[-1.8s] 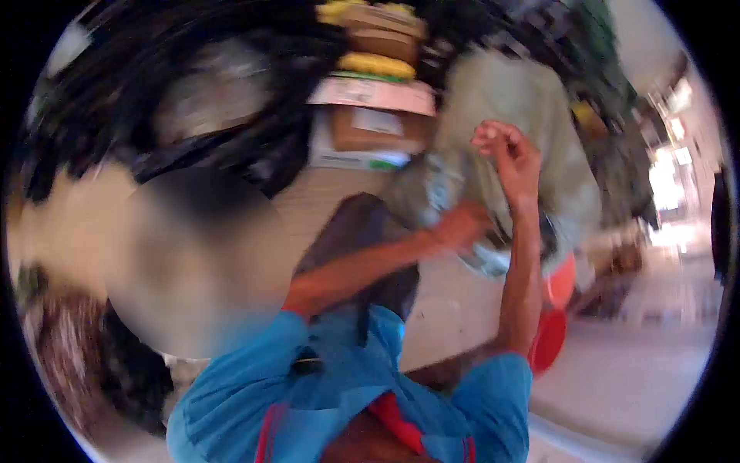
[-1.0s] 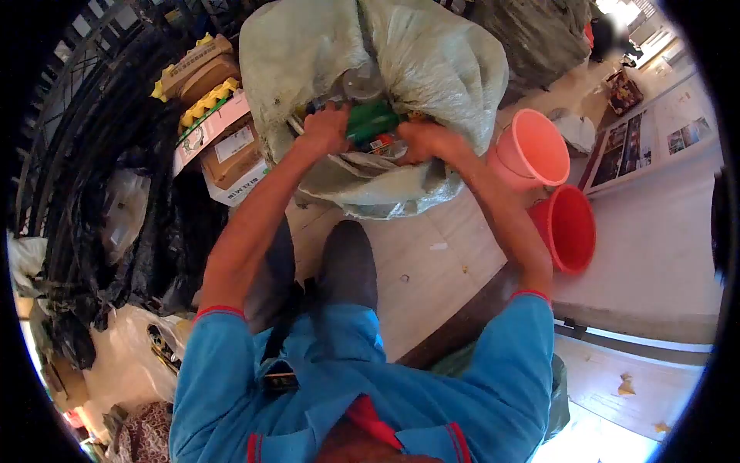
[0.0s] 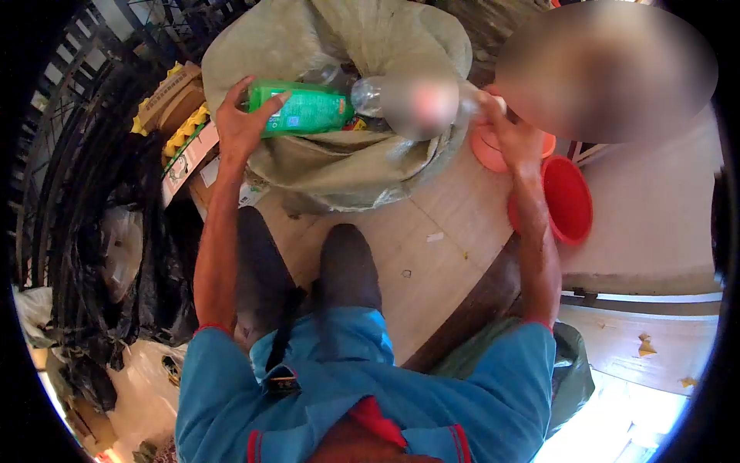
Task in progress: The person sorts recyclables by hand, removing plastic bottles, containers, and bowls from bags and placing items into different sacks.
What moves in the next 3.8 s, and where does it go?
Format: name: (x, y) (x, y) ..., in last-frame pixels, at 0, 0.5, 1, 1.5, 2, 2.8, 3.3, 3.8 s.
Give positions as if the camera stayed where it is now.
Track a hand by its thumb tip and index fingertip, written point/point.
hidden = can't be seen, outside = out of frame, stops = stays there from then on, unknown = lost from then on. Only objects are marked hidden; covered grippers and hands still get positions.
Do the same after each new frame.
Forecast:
green pump bottle: (298, 109) (284, 122) (251, 146) (287, 219) (378, 253) (217, 426) (273, 449) (315, 459)
clear water bottle with red label: (416, 102) (573, 261) (557, 421) (538, 401) hidden hidden hidden hidden
left hand: (281, 98)/(254, 80) (244, 152)/(229, 128) (255, 187)/(231, 159) (265, 248)/(255, 219) (307, 241)/(325, 233) (223, 428)/(216, 428) (329, 455)/(333, 461) (239, 453)/(235, 455)
right hand: (483, 98)/(489, 92) (595, 309)/(589, 305) (551, 447)/(543, 448) (536, 417)/(533, 425) (457, 323)/(478, 290) (170, 388)/(154, 376) (174, 266)/(179, 259) (288, 60)/(289, 58)

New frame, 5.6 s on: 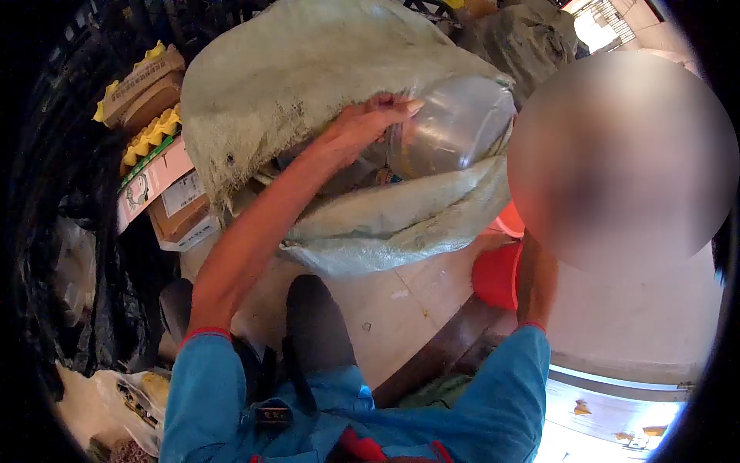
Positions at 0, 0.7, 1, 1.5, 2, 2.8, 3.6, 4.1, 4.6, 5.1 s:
clear round plastic bowl: (453, 125) (168, 94) (42, 265) (49, 293) (74, 242) (65, 284) (69, 290) stops
blue and yellow drink can: hidden (411, 183) hidden hidden hidden (384, 170) (371, 153) (362, 149) (349, 169) (90, 287)
black and gold drink can: hidden hidden hidden hidden hidden hidden (388, 109) (364, 118) (296, 152) hidden
large pale green woven sack: (353, 139) (377, 156) (293, 162) (321, 156) (321, 156) (321, 156) (332, 133) stops
left hand: (416, 113)/(410, 120) (37, 189)/(51, 153) unknown
right hand: (512, 113)/(498, 122) (510, 138)/(523, 129) (404, 168)/(408, 151) (421, 151)/(423, 136) (421, 166)/(428, 158) (401, 221)/(413, 182) (400, 150)/(399, 129) (400, 154)/(397, 138) (342, 183)/(345, 154) (196, 261)/(197, 206)

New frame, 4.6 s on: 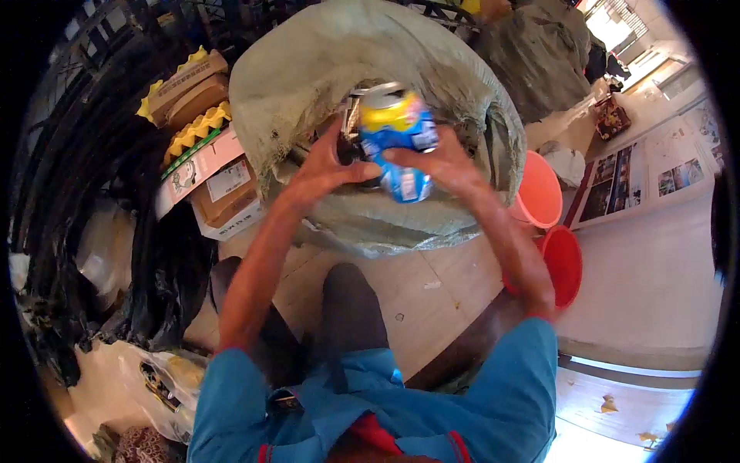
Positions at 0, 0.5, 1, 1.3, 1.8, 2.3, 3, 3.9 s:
blue and yellow drink can: (397, 139) (159, 207) (155, 417) (172, 401) (166, 374) (173, 383) (157, 385) hidden
clear bottle with red and white label: hidden hidden hidden hidden hidden (365, 119) (414, 109) (541, 443)
left hand: (375, 164)/(363, 116) (198, 194)/(199, 177) (152, 411)/(153, 416) (183, 397)/(181, 399) (177, 376)/(170, 377) (173, 388)/(170, 391) (295, 179)/(294, 157) (323, 116)/(316, 85)
right hand: (389, 156)/(391, 137) (260, 205)/(264, 166) (416, 95)/(421, 74) (395, 99)/(407, 77) (387, 110)/(399, 94) (373, 133)/(375, 107) (442, 145)/(449, 105) (544, 439)/(541, 448)

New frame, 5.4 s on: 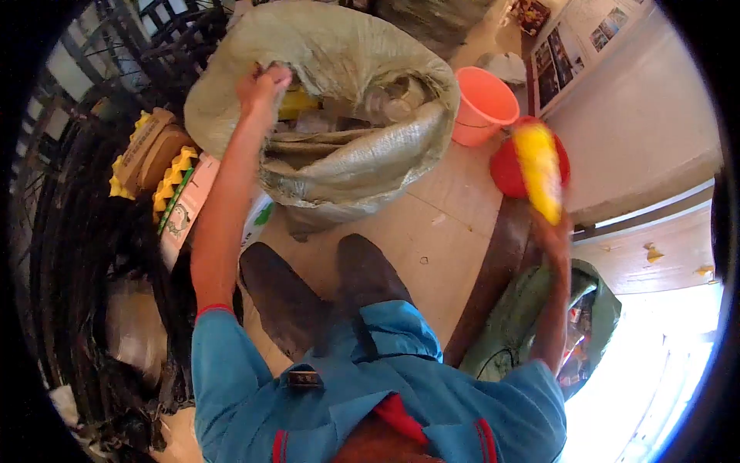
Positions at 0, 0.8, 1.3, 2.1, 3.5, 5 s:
yellow plastic bottle: (539, 171) (579, 336) (579, 339) (582, 325) stops
frosted plastic cup: hidden hidden hidden hidden (354, 104) (376, 93)
small clear plastic container: hidden hidden hidden hidden (329, 130) (335, 114)
left hand: (278, 66)/(276, 63) (264, 92)/(245, 63) (278, 91)/(266, 75) (267, 48)/(268, 42) (316, 148)/(310, 135) (319, 142)/(334, 130)
right hand: (535, 218)/(543, 211) (559, 328)/(566, 330) (565, 353)/(572, 353) (464, 169)/(460, 153) (364, 117)/(373, 93) (399, 109)/(405, 83)

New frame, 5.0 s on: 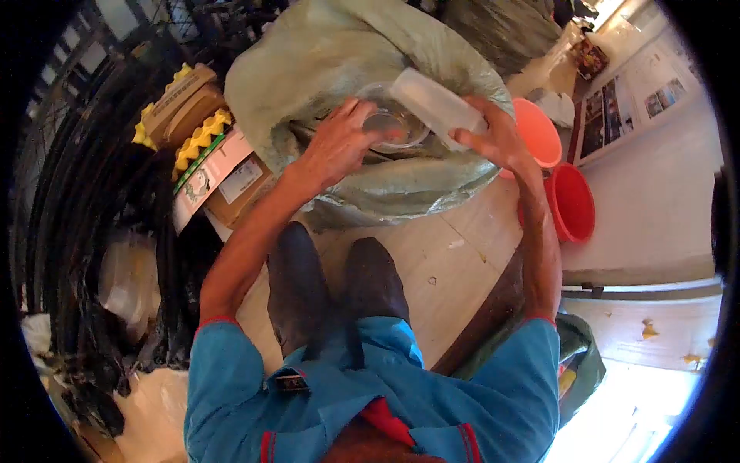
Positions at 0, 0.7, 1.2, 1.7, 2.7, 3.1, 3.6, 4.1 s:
frosted plastic cup: (437, 108) (206, 191) (130, 295) (135, 262) hidden hidden hidden hidden
small clear plastic container: (391, 119) (190, 198) (137, 308) (135, 276) hidden hidden hidden hidden
clear water bottle with red label and white cap: hidden hidden hidden hidden (416, 128) (619, 337) (555, 391) (550, 390)
left hand: (368, 144)/(386, 136) (206, 244)/(203, 231) (145, 326)/(141, 321) (140, 307)/(141, 303) (390, 160)/(382, 140) (381, 131)/(381, 125) (385, 163)/(393, 154) (389, 174)/(398, 168)
right hand: (457, 131)/(467, 104) (219, 203)/(210, 158) (185, 213)/(184, 195) (417, 129)/(430, 115) (498, 143)/(483, 132) (618, 368)/(614, 368) (543, 398)/(543, 405) (540, 394)/(542, 401)

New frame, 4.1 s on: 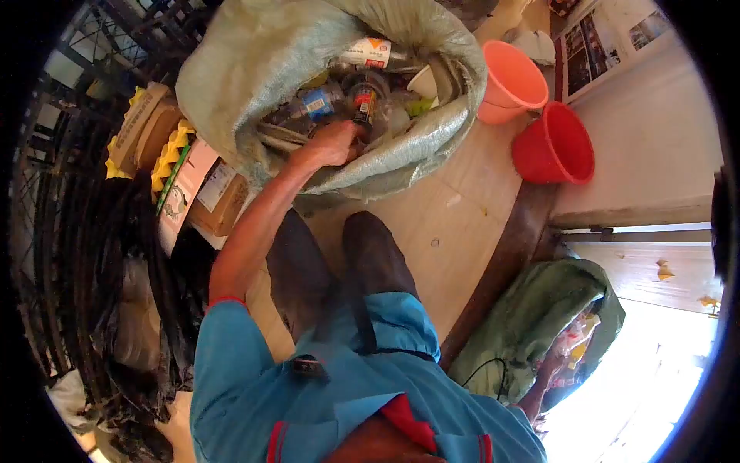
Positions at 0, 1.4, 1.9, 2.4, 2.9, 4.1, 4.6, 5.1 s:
tall yellow and orange can: (364, 106) (197, 331) outside (375, 461) hidden hidden hidden hidden
clear bottle with dark blue label and cap: hidden hidden hidden hidden hidden (348, 92) (386, 79) (316, 119)
small clear bottle with white and red label: hidden hidden hidden hidden hidden (387, 61) (388, 32) (334, 82)
left hand: (356, 148)/(365, 139) (202, 363)/(205, 345) outside/(295, 462) (379, 462)/(381, 455) (342, 458)/outside (368, 78)/(356, 86) (382, 65)/(386, 50) (279, 119)/(317, 79)
right hand: (562, 346)/(565, 352) (400, 91)/(396, 74) (423, 94)/(417, 80) (429, 100)/(424, 82) (417, 85)/(420, 62) (406, 76)/(403, 47) (380, 17)/(375, 35) (378, 61)/(374, 62)

